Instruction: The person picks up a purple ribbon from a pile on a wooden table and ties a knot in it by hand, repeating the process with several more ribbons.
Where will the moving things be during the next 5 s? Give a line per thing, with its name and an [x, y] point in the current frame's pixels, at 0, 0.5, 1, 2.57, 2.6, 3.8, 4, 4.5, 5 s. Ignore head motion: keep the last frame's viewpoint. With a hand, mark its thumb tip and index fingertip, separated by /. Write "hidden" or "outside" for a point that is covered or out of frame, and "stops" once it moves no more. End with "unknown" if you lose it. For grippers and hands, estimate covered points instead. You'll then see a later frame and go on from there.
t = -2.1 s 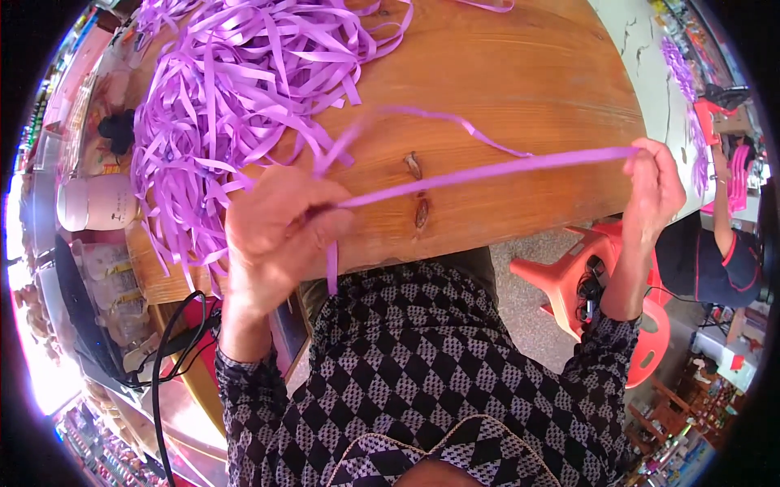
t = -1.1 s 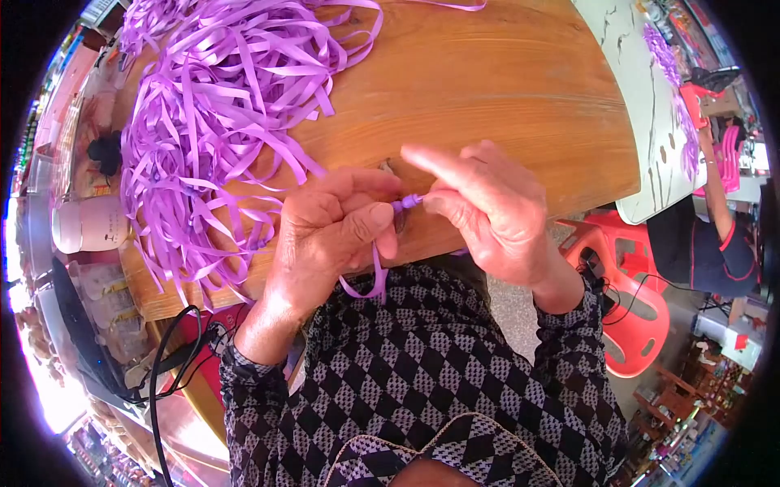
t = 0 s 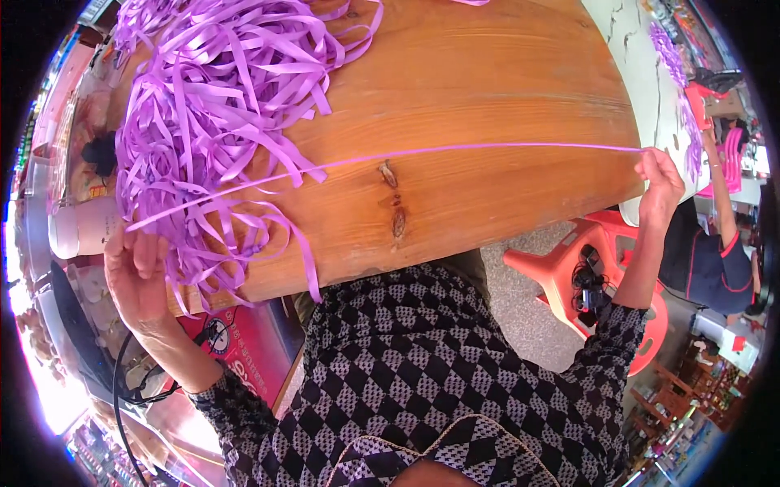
purple ribbon: [396, 152] [392, 138] [429, 291] [381, 216] [383, 216] [389, 247] [389, 249] [401, 248] [402, 250]
left hand: [116, 234]/[122, 247] [108, 210]/[115, 198] [369, 222]/[376, 195] [398, 232]/[391, 213] [399, 232]/[391, 215] [379, 256]/[388, 246] [379, 255]/[382, 245] [388, 255]/[390, 244] [390, 257]/[387, 245]
right hand: [646, 152]/[646, 147] [665, 148]/[653, 128] [421, 227]/[422, 223] [413, 231]/[406, 220] [414, 231]/[406, 220] [425, 248]/[423, 227] [417, 252]/[411, 229] [416, 255]/[415, 237] [419, 253]/[416, 243]

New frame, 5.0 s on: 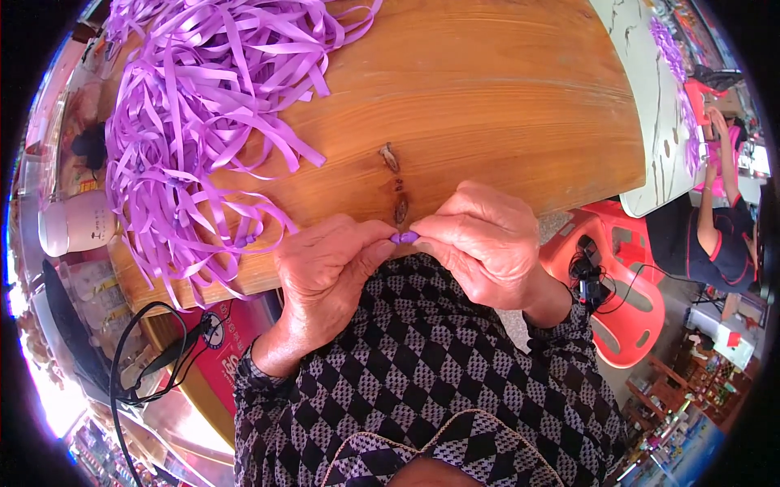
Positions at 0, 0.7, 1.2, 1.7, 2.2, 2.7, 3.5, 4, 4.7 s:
purple ribbon: [405, 237] [402, 239] [399, 229] [394, 231] [395, 239] [395, 237] [396, 217] [404, 219] [499, 16]
left hand: [392, 245]/[389, 232] [390, 244]/[387, 231] [391, 241]/[393, 224] [389, 235]/[382, 226] [384, 240]/[380, 231] [383, 243]/[384, 225] [383, 224]/[379, 210] [385, 224]/[383, 211] [350, 252]/[341, 233]
right hand: [423, 241]/[420, 229] [417, 245]/[419, 232] [415, 236]/[411, 220] [405, 234]/[413, 218] [404, 243]/[408, 226] [414, 247]/[405, 227] [405, 230]/[409, 196] [406, 228]/[411, 204] unknown

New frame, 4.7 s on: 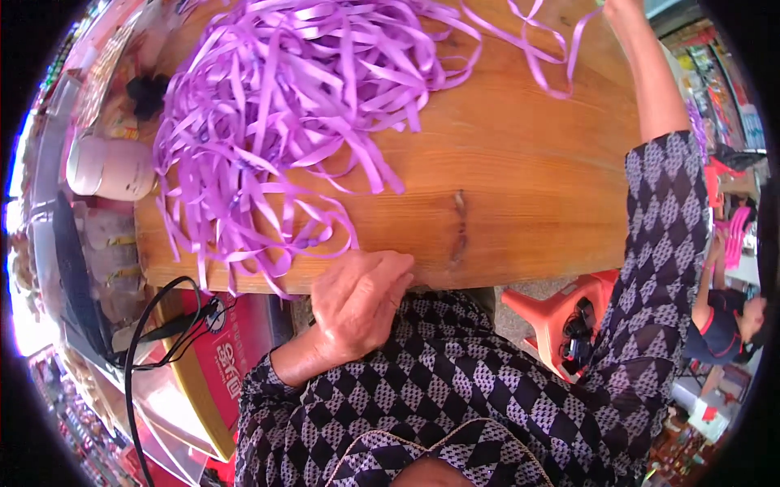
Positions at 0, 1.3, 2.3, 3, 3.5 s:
purple ribbon: [555, 88] [563, 67] stops
purple ribbon: hidden [448, 179] [448, 191] [443, 233] [440, 243]
left hand: [404, 276]/[407, 259] [460, 198]/[446, 205] [462, 228]/[467, 187] [445, 250]/[444, 222] [434, 258]/[442, 239]
right hand: outside [444, 250]/[434, 235] [480, 259]/[472, 247] [469, 222]/[462, 217] [458, 228]/[450, 222]

